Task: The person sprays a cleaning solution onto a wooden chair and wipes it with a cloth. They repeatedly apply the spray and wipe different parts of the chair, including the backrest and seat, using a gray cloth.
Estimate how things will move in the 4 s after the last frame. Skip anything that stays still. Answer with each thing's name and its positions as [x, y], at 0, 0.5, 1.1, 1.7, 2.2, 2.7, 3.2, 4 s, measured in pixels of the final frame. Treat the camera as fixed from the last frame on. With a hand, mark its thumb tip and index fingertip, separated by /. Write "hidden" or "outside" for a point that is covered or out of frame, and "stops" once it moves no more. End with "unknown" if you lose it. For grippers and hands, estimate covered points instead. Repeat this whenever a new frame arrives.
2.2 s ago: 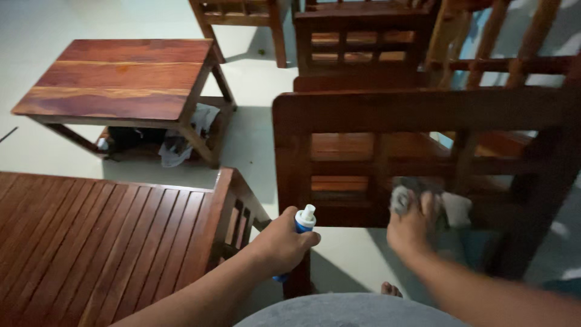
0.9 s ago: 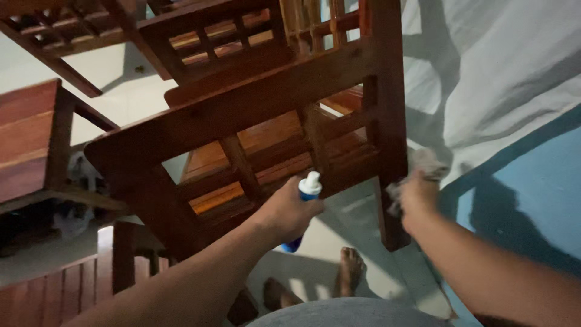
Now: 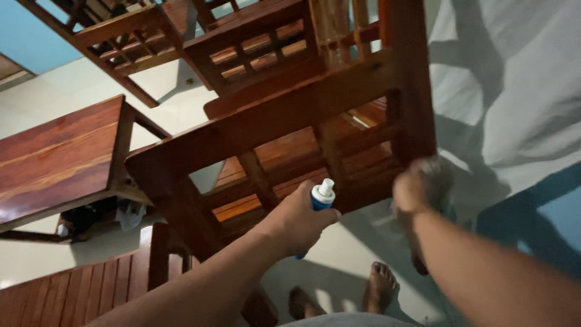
blue spray bottle with white nozzle: [313, 216] [322, 176] [329, 117] [300, 107] [308, 110] [280, 156] [193, 229] [129, 305]
gray cleaning cloth: [428, 183] [405, 127] [398, 70] outside [393, 111] [384, 72] [230, 133] [234, 153]
left hand: [340, 215]/[323, 202] [349, 168]/[330, 160] [365, 100]/[336, 95] [335, 85]/[304, 85] [341, 90]/[312, 85] [308, 133]/[289, 142] [211, 189]/[209, 196] [143, 269]/[143, 269]
right hand: [413, 157]/[423, 153] [372, 146]/[389, 113] [358, 101]/[377, 47] outside [378, 119]/[389, 85] [343, 113]/[352, 62] [213, 182]/[179, 143] [212, 192]/[197, 147]

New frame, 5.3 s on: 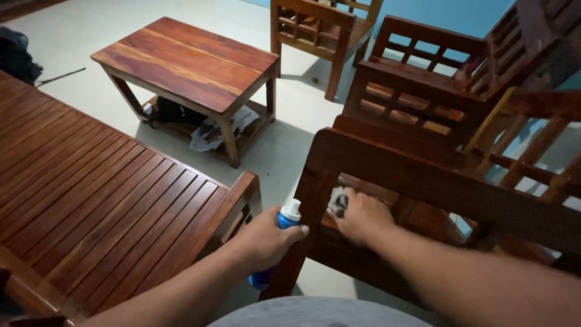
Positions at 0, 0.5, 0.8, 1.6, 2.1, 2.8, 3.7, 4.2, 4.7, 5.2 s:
blue spray bottle with white nozzle: [276, 245] [259, 248] [247, 258] [213, 256] [213, 252] [324, 214] [420, 200] [397, 200] [362, 194] [345, 195]
gray cleaning cloth: [341, 202] [377, 128] [329, 174] [296, 182] [285, 212] [422, 175] [567, 197] [579, 190] [473, 175] [437, 164]
left hand: [306, 229]/[294, 227] [288, 229]/[277, 227] [274, 235]/[263, 235] [231, 233]/[225, 232] [234, 228]/[229, 233] [315, 141]/[338, 187] [443, 147]/[441, 180] [411, 146]/[410, 173] [376, 134]/[376, 168] [350, 134]/[358, 165]
right hand: [332, 214]/[349, 199] [366, 146]/[379, 120] [315, 215]/[290, 176] [293, 212]/[285, 201] [281, 238]/[279, 228] [427, 220]/[417, 182] [528, 230]/[565, 194] [534, 214]/[579, 185] [424, 198]/[452, 161] [415, 203]/[427, 170]

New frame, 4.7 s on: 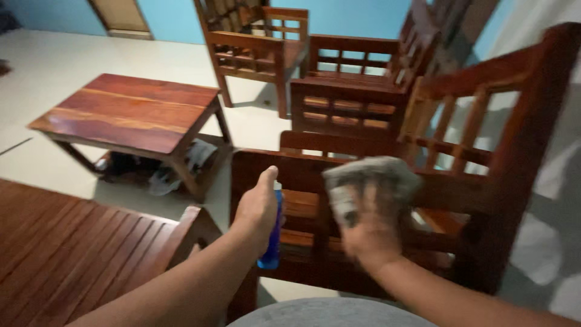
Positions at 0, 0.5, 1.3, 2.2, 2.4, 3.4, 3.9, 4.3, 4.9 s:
blue spray bottle with white nozzle: [272, 227] [256, 232] [211, 254] [397, 223] [413, 216] [360, 214] [308, 224] [295, 228] [227, 262]
gray cleaning cloth: [370, 186] [347, 181] [246, 173] [477, 283] [498, 300] [493, 188] [452, 161] [346, 165] [346, 182]
left hand: [273, 169]/[282, 200] [247, 175]/[265, 200] [206, 192]/[226, 213] [449, 183]/[425, 217] [465, 177]/[447, 206] [403, 172]/[385, 208] [344, 181]/[334, 213] [323, 181]/[319, 212] [256, 210]/[256, 242]
right hand: [340, 215]/[348, 178] [337, 220]/[340, 188] [237, 208]/[219, 177] [480, 308]/[471, 288] [515, 316]/[511, 314] [443, 187]/[483, 162] [423, 169]/[447, 146] [324, 180]/[332, 152] [291, 208]/[318, 165]

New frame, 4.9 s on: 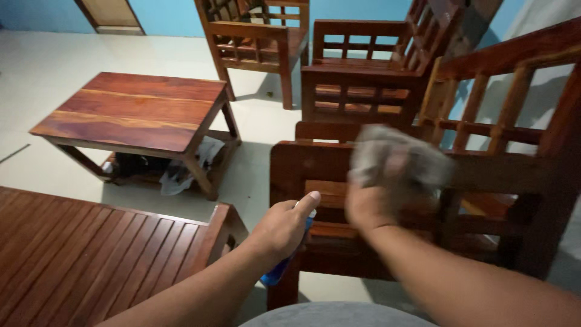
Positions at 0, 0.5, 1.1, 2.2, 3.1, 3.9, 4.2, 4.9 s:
blue spray bottle with white nozzle: [289, 247] [308, 250] [365, 255] [363, 254] [300, 277] [241, 293] [234, 300] [251, 286]
gray cleaning cloth: [398, 161] [431, 237] [490, 186] [479, 234] [402, 233] [363, 239] [326, 240] [352, 201]
left hand: [315, 193]/[313, 226] [335, 198]/[332, 225] [392, 197]/[385, 235] [388, 197]/[382, 233] [323, 218]/[320, 247] [268, 233]/[272, 262] [264, 236]/[267, 268] [273, 229]/[277, 254]
right hand: [338, 191]/[367, 145] [463, 223]/[443, 220] [452, 196]/[472, 186] [455, 238]/[461, 231] [379, 235]/[394, 223] [345, 249]/[354, 238] [308, 258]/[329, 232] [340, 225]/[353, 190]

